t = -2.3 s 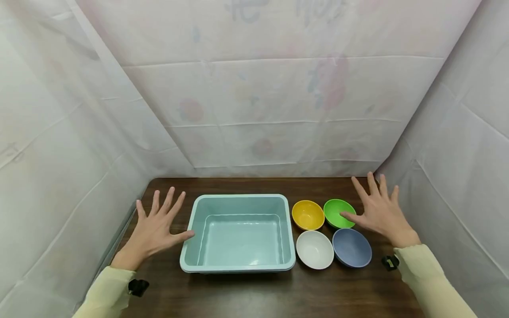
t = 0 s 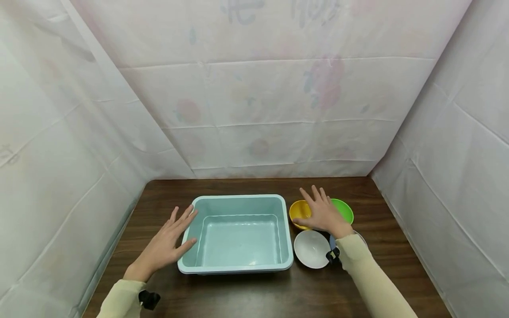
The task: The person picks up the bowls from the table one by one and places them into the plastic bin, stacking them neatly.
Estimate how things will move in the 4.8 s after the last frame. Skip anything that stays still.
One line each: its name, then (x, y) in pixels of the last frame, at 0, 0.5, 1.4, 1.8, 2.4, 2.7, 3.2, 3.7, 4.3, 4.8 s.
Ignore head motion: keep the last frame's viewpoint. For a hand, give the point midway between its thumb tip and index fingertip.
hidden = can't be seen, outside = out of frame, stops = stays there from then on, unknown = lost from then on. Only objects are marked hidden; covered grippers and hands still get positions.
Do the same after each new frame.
yellow bowl: (305, 215) (305, 215) (305, 215) (305, 215) (305, 215) (304, 213) (302, 213) (299, 209) (300, 202) (300, 197)
right hand: (291, 205) (288, 208) (287, 214) (288, 215) (287, 215) (287, 216) (285, 216) (282, 211) (283, 205) (284, 200)

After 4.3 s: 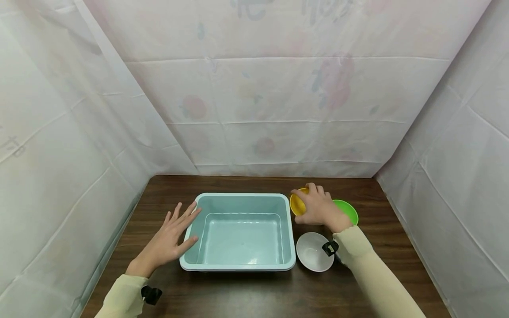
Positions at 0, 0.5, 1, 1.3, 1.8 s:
yellow bowl: (305, 202) (306, 197) (298, 195) (291, 193) (275, 192)
right hand: (287, 205) (288, 200) (279, 198) (273, 198) (256, 198)

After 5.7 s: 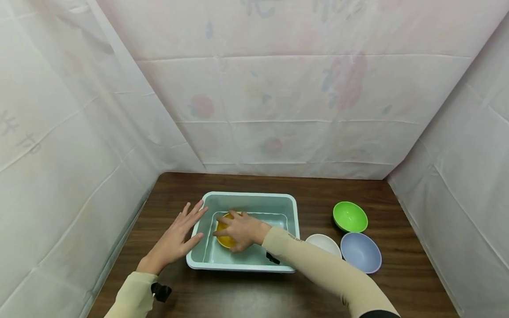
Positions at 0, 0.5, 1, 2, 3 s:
right hand: (213, 245) (213, 244) (212, 243) (212, 240) (218, 219)

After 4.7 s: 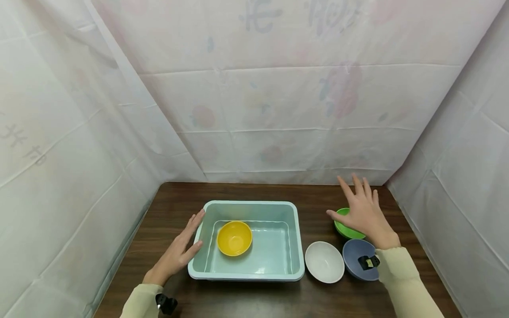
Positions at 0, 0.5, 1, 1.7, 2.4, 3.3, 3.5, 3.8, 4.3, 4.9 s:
green bowl: (351, 223) (351, 223) (351, 223) (350, 223) (349, 223) (350, 222) (350, 220) (350, 219) (348, 214) (339, 206)
right hand: (328, 195) (334, 200) (331, 212) (331, 220) (331, 221) (332, 220) (332, 219) (332, 218) (329, 212) (321, 205)

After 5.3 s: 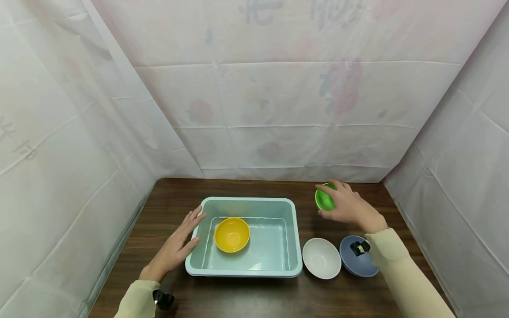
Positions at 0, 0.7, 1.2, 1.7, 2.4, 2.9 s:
green bowl: (331, 198) (318, 192) (307, 193) (294, 192) (269, 195) (256, 201)
right hand: (312, 199) (299, 195) (288, 197) (274, 196) (251, 201) (236, 208)

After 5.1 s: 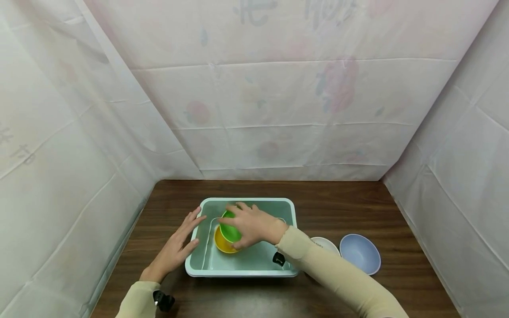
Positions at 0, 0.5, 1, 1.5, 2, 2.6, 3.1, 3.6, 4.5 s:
green bowl: (235, 226) (232, 232) stops
right hand: (216, 235) (213, 242) (213, 241) (211, 243) (210, 245) (210, 246) (209, 245) (212, 241) (228, 230)

